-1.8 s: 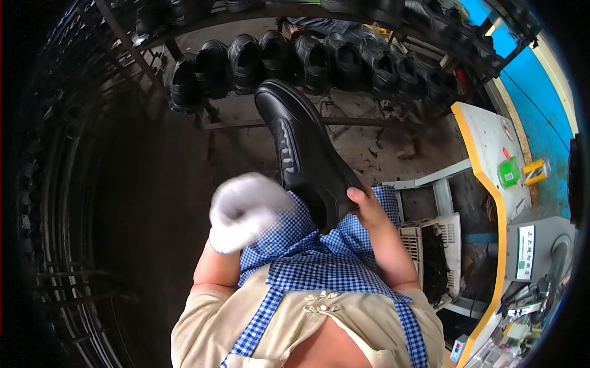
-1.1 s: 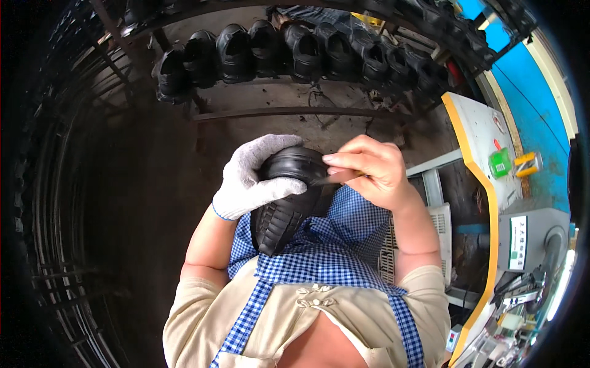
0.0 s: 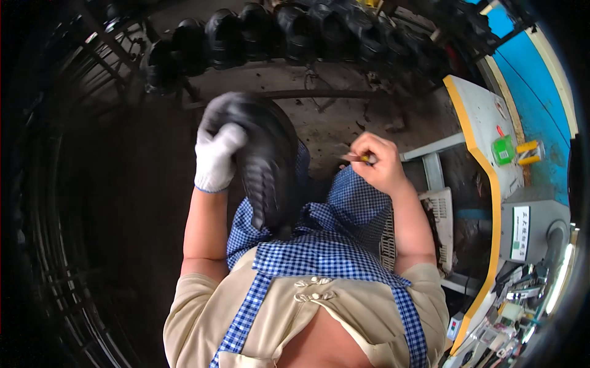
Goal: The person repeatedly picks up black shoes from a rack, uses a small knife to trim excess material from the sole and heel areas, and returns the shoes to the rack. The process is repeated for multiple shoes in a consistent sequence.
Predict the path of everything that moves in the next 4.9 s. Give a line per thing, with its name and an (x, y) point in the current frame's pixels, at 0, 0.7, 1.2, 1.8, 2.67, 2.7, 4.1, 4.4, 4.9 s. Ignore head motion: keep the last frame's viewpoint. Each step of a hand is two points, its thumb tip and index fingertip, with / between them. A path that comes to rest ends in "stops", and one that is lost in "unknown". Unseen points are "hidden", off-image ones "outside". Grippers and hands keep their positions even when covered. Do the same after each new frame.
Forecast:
black leather shoe: (263, 161) (311, 122) hidden hidden hidden hidden hidden hidden hidden
black leather shoe: hidden hidden hidden hidden (444, 41) (420, 57) (314, 151) (307, 148) (262, 126)
small knife with yellow handle: (360, 158) (394, 134) hidden (527, 30) (528, 114) (507, 108) (374, 175) (349, 172) (365, 174)
left hand: (240, 129)/(243, 98) (213, 103)/(232, 95) (243, 139)/(255, 124) (249, 139)/(257, 130) (271, 133)/(268, 96) (278, 125)/(266, 80) (333, 175)/(332, 151) (325, 176)/(325, 148) (276, 147)/(264, 117)
right hand: (352, 159)/(361, 158) (374, 162)/(363, 137) unknown

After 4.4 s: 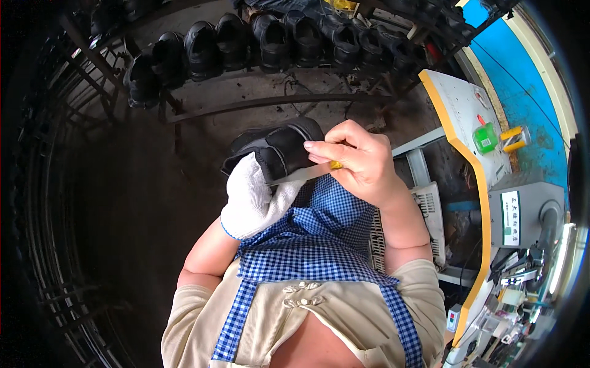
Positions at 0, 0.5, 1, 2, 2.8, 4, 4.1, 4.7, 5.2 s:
black leather shoe: (277, 150) (232, 133) (263, 137) (270, 196) (268, 186) hidden hidden hidden hidden
small knife with yellow handle: (318, 170) (339, 172) (332, 175) (309, 185) (358, 151) hidden hidden hidden outside
left hand: (296, 176)/(293, 149) (246, 152)/(232, 124) (297, 211)/(303, 198) (285, 189)/(278, 141) (265, 166)/(260, 128) (257, 136)/(265, 126) (257, 137)/(266, 128) (250, 139)/(256, 132) (255, 144)/(262, 136)
right hand: (316, 160)/(310, 148) (325, 184)/(325, 182) (321, 160)/(303, 155) (318, 171)/(310, 163) (336, 158)/(346, 154) unknown

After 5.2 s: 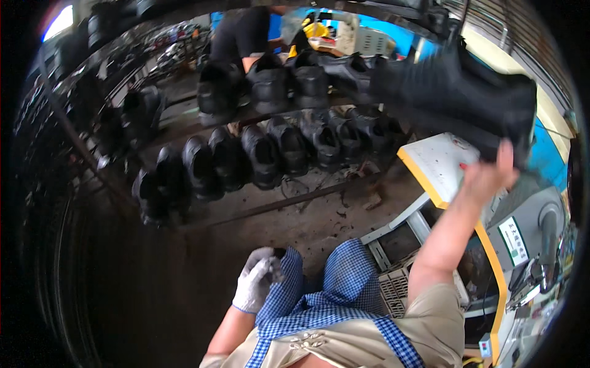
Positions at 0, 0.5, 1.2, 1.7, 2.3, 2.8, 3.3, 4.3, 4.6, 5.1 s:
black leather shoe: (456, 99) (282, 262) (276, 273) (270, 269) (273, 255) (278, 269) (286, 309) (294, 310) (298, 312) (302, 312)
small knife with yellow handle: (374, 89) (311, 259) (323, 265) (315, 290) (317, 239) (318, 264) (318, 294) (334, 291) (327, 301) (333, 296)
left hand: (264, 261)/(269, 251) (274, 260)/(280, 247) (291, 282)/(282, 269) (293, 281)/(287, 269) (304, 285)/(303, 265) (248, 268)/(217, 241) (300, 303)/(292, 265) (315, 308)/(310, 272) (324, 307)/(323, 274) (323, 306)/(322, 278)
right hand: (495, 136)/(510, 121) (301, 277)/(297, 232) (302, 267)/(306, 261) (300, 274)/(301, 273) (325, 251)/(308, 249) (329, 282)/(307, 271) (321, 284)/(311, 282) (338, 285)/(332, 279) (343, 291)/(343, 286) (344, 289)/(343, 281)

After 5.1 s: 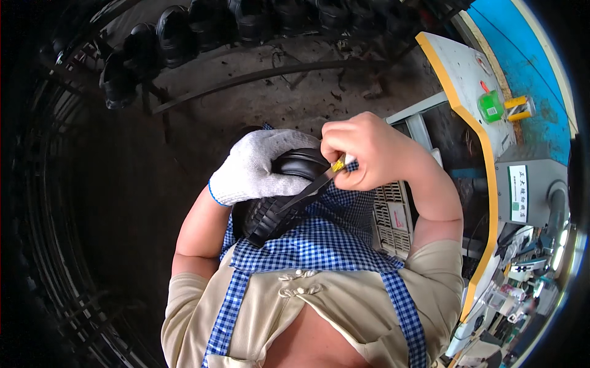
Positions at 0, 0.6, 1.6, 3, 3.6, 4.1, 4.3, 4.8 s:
black leather shoe: (281, 198) (247, 127) hidden hidden hidden hidden hidden hidden
black leather shoe: hidden hidden hidden hidden (344, 88) (274, 127) (267, 137) (241, 144)
small knife with yellow handle: (324, 178) (333, 171) hidden hidden (401, 122) (323, 138) (325, 140) (281, 177)
left hand: (310, 191)/(311, 151) (208, 99)/(200, 70) (283, 110)/(293, 108) (287, 106)/(299, 104) (333, 141)/(309, 83) (265, 145)/(277, 122) (261, 144)/(270, 122) (275, 163)/(273, 138)
right hand: (340, 170)/(340, 158) (329, 179)/(336, 153) unknown

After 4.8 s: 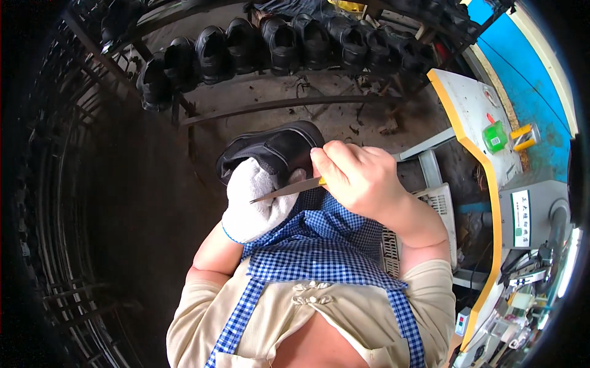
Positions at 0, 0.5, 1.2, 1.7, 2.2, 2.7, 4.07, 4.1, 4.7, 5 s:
black leather shoe: (272, 155) (278, 157) (282, 168) (268, 151) (275, 145) (260, 168) (281, 184) (277, 175) (357, 92) (459, 44)
small knife with yellow handle: (302, 186) (317, 180) (331, 197) (339, 196) (359, 147) (361, 144) (339, 183) (341, 179) (431, 134) (467, 114)
left hand: (298, 175)/(299, 153) (295, 182)/(294, 155) (299, 186)/(304, 167) (272, 165)/(273, 145) (314, 216)/(320, 200) (256, 151)/(231, 111) (282, 163)/(276, 127) (271, 148)/(265, 117) (335, 160)/(328, 126) (336, 162)/(341, 137)
right hand: (321, 160)/(323, 160) (325, 174)/(326, 161) (330, 186)/(337, 171) (332, 200)/(338, 186) (341, 154)/(316, 153) (341, 152)/(332, 155) (338, 180)/(349, 172) (336, 178)/(348, 170) (340, 154)/(357, 126) (445, 99)/(444, 88)

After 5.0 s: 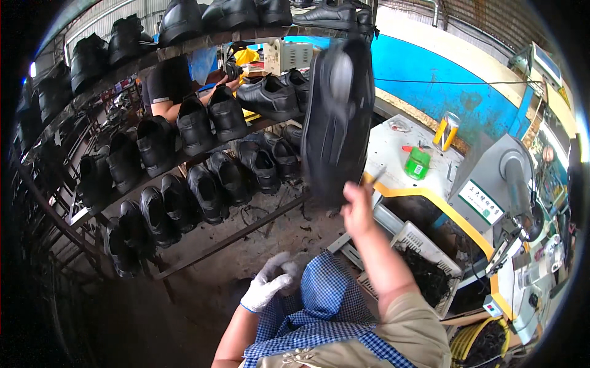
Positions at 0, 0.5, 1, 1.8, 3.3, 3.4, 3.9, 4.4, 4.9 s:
black leather shoe: (338, 124) (324, 18) (314, 16) hidden hidden hidden hidden hidden hidden
black leather shoe: (327, 17) (349, 18) (363, 19) (344, 142) (246, 279) (242, 280) (251, 282) (258, 269) (253, 321)
small knife with yellow handle: (373, 180) (354, 13) (368, 22) (414, 164) hidden hidden (292, 256) (295, 273) (299, 294)
left hand: (288, 280)/(285, 256) (279, 274)/(285, 267) (279, 270)/(285, 264) (261, 271)/(267, 254) (260, 289)/(257, 275) (253, 286)/(250, 274) (272, 298)/(271, 285) (225, 284)/(190, 263) (265, 313)/(245, 279)
right hand: (346, 185)/(345, 170) (339, 14)/(333, 23) (344, 23)/(354, 25) (356, 176)/(390, 127) (283, 303)/(282, 300) (286, 306)/(288, 303) (286, 271)/(284, 259) (307, 283)/(285, 279) (286, 290)/(273, 286)

